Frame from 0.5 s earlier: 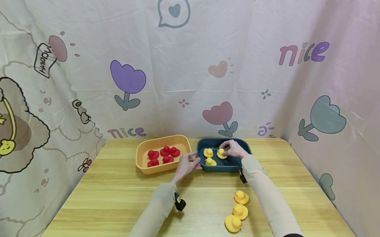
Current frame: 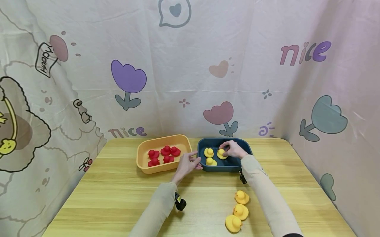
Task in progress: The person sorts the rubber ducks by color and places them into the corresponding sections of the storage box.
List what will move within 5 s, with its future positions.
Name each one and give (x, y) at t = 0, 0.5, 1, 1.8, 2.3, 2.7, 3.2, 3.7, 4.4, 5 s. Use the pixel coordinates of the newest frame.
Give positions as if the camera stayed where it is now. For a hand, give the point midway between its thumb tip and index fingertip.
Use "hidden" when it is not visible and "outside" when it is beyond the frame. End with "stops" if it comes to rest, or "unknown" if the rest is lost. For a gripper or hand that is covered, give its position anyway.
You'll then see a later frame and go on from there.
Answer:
yellow rubber duck: (242, 197) (242, 197) (242, 197) (242, 197) (242, 197) (242, 197) (242, 197) (241, 197) (241, 191) (238, 177)
right hand: (219, 154) (218, 154) (220, 152) (240, 188) (241, 195) (241, 197) (239, 198) (239, 198) (239, 191) (235, 177)

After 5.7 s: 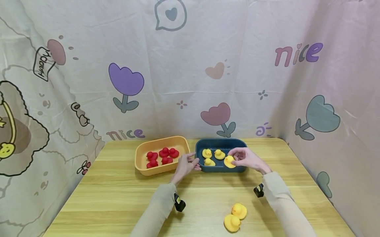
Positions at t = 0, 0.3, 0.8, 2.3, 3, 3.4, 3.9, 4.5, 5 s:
right hand: (227, 162) (225, 158) (222, 159) (221, 161) (234, 195) (235, 207) stops

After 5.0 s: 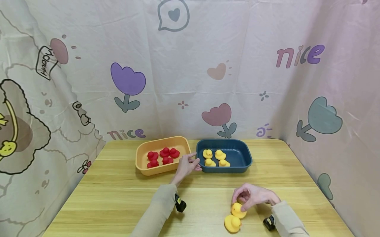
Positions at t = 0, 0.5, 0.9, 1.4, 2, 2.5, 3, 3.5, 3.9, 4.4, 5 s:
yellow rubber duck: (239, 210) (237, 200) (235, 187) (236, 171) (238, 157) (235, 153) (233, 151) (233, 153) stops
right hand: (236, 210) (235, 199) (234, 186) (235, 171) (236, 157) (234, 152) (231, 151) (231, 153) (230, 154) (231, 152) (230, 181)

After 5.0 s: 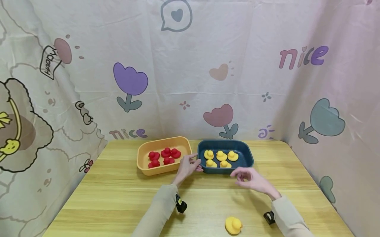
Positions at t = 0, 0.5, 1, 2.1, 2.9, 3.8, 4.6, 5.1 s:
yellow rubber duck: (233, 225) (233, 225) (233, 225) (232, 223) (228, 203) (231, 178) (240, 162) (239, 161)
right hand: (231, 182) (233, 208) (236, 225) (234, 226) (228, 207) (230, 180) (238, 162) (236, 160)

